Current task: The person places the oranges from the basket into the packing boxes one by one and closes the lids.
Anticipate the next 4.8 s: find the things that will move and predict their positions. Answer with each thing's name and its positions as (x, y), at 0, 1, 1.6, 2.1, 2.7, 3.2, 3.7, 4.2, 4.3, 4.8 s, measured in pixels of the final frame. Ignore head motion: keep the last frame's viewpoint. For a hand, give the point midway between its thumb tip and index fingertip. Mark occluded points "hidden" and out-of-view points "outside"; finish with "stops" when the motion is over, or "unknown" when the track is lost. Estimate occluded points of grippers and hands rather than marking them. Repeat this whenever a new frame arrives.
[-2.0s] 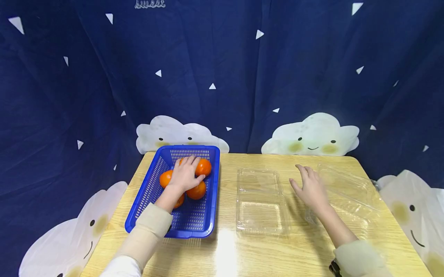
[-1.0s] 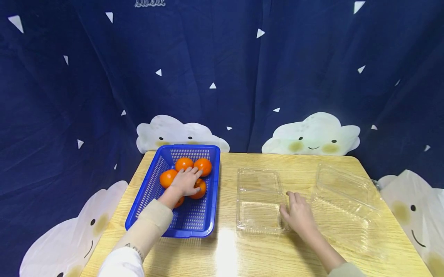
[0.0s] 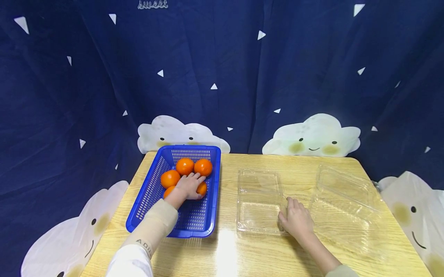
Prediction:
orange: (199, 189) (199, 190) (198, 183) (200, 176) (212, 172) (227, 175) (241, 180) (257, 185) (260, 185) (270, 190)
left hand: (206, 186) (205, 188) (203, 182) (205, 174) (218, 171) (231, 174) (245, 179) (261, 185) (264, 186) (274, 191)

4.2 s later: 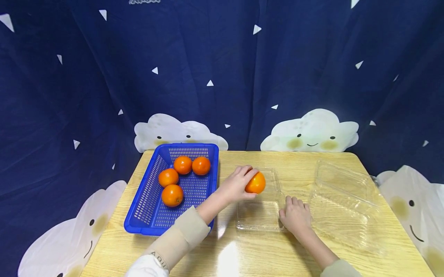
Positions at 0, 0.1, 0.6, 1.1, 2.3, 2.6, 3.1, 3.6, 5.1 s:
orange: (255, 182) (257, 183) (268, 187) (273, 200) (273, 206) (273, 206) (273, 206) (274, 207) (270, 205)
left hand: (259, 182) (261, 183) (272, 188) (277, 200) (277, 205) (277, 206) (278, 207) (279, 206) (263, 190)

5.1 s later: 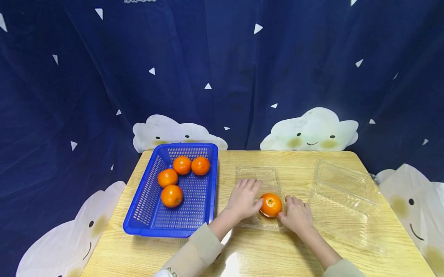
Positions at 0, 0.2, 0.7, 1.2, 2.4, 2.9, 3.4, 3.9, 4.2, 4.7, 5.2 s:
left hand: (263, 190) (257, 189) (237, 182) (212, 177) (181, 187) (180, 188) stops

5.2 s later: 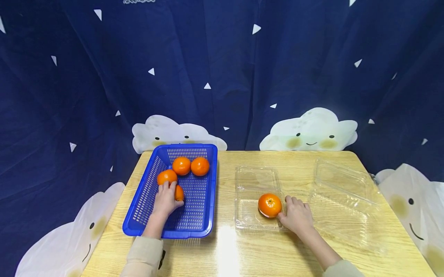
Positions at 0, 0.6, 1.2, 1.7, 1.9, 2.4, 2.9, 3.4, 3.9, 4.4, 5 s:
orange: (176, 194) (182, 188) (190, 182) (196, 181) (201, 181) (217, 185) (230, 193) (240, 200) (246, 204) (251, 209) (252, 211)
left hand: (182, 191) (189, 186) (196, 182) (203, 179) (207, 179) (222, 184) (236, 193) (247, 200) (252, 204) (256, 207) (257, 210)

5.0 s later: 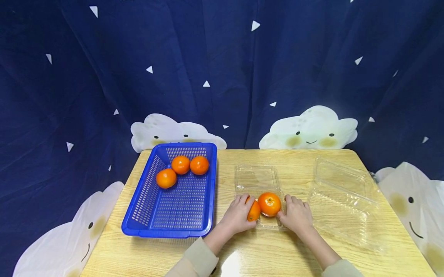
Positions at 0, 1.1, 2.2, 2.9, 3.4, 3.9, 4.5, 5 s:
left hand: (257, 209) (257, 209) (250, 189) (243, 180) (240, 176) (238, 176) (239, 175) (240, 172)

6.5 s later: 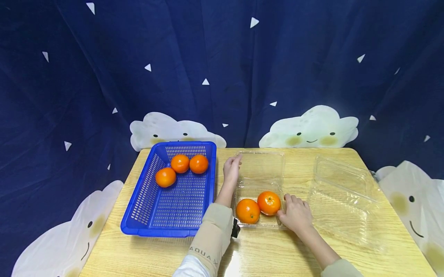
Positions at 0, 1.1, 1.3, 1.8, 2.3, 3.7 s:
clear plastic clamshell box: (259, 192) (260, 194) (260, 195) (260, 197) (260, 200) (261, 206)
left hand: (244, 158) (243, 163) (242, 164) (244, 168) (245, 172) (246, 182)
right hand: (284, 203) (284, 203) (284, 204) (284, 203) (284, 204) (294, 191)

